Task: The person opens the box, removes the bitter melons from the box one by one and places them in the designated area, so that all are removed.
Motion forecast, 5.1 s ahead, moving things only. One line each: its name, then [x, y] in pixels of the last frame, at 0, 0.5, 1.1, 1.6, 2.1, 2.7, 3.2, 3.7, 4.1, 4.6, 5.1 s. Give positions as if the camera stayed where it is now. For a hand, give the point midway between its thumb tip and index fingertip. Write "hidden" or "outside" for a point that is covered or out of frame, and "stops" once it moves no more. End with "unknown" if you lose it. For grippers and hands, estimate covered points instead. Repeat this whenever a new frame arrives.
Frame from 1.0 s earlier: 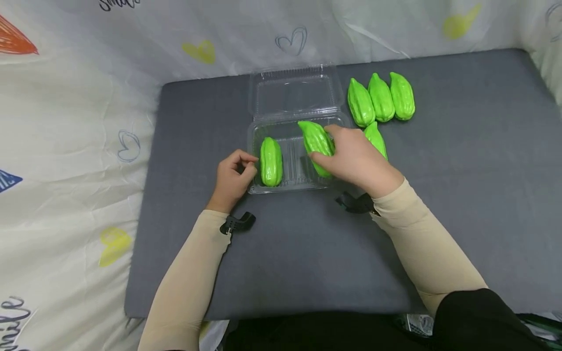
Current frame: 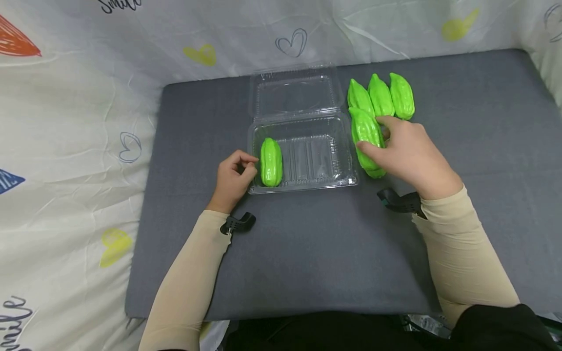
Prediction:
green bitter melon: [367, 139] [389, 135] [399, 141] [398, 146] stops
right hand: [366, 131] [390, 124] [396, 131] [398, 137] [396, 138] [395, 136] [395, 134] [395, 133] [395, 129] [386, 125] [367, 130]

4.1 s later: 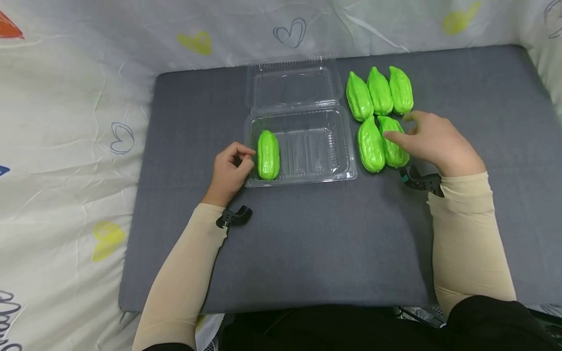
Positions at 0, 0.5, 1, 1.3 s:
right hand: [394, 124] [386, 119] [367, 124] [355, 127]

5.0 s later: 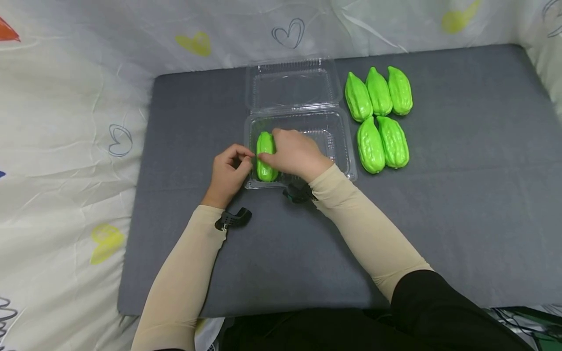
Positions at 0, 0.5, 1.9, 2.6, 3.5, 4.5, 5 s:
green bitter melon: [267, 157] [266, 157] [275, 151] [281, 150] [301, 147] [336, 142] [356, 139]
right hand: [264, 153] [260, 158] [271, 149] [277, 146] [298, 136] [333, 129] [356, 127]

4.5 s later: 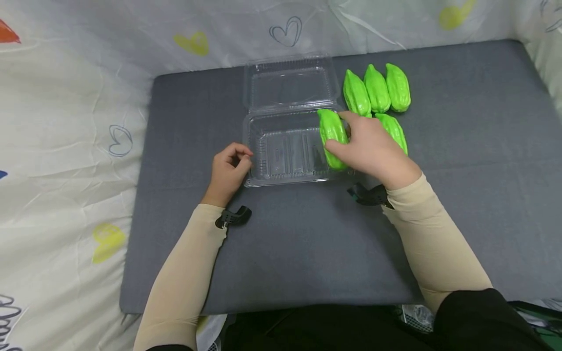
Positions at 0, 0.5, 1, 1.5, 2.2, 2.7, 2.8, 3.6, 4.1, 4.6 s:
green bitter melon: [334, 139] [354, 136] [381, 131] [405, 128] [421, 132] [418, 136] [416, 137] stops
right hand: [331, 127] [354, 125] [382, 117] [407, 112] [423, 117] [419, 122] [418, 123] [413, 123] [414, 114] [390, 103]

